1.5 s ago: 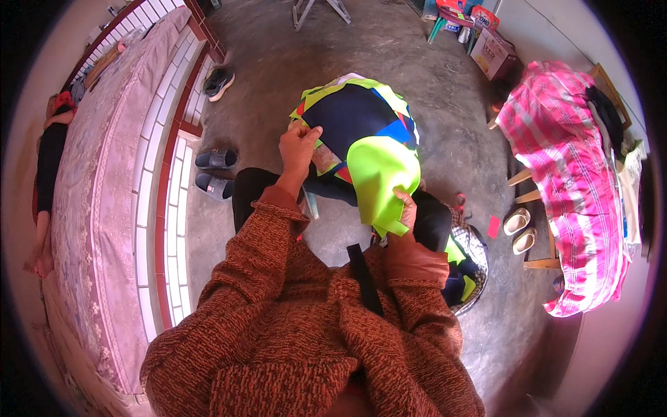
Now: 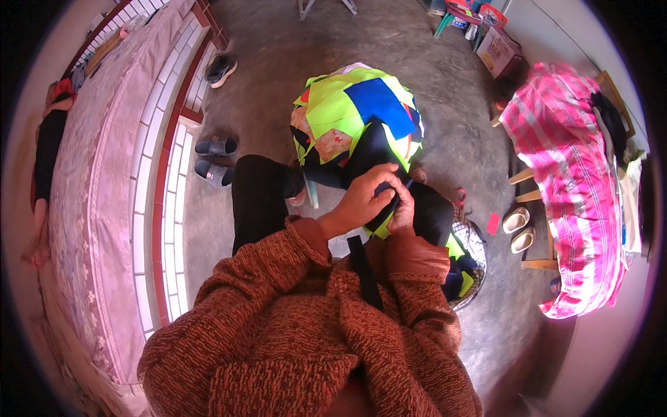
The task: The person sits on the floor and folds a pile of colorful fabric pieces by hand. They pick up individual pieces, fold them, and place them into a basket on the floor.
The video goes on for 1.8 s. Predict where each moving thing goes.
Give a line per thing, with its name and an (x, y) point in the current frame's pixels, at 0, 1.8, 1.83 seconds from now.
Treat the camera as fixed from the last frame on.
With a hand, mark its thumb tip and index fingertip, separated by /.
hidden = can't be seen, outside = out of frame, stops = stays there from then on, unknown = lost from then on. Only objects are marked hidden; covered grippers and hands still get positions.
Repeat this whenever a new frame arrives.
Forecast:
navy fabric piece: (372, 158) (375, 172) (375, 173)
left hand: (391, 191)/(396, 183) (311, 122)/(306, 123) (309, 121)/(304, 123)

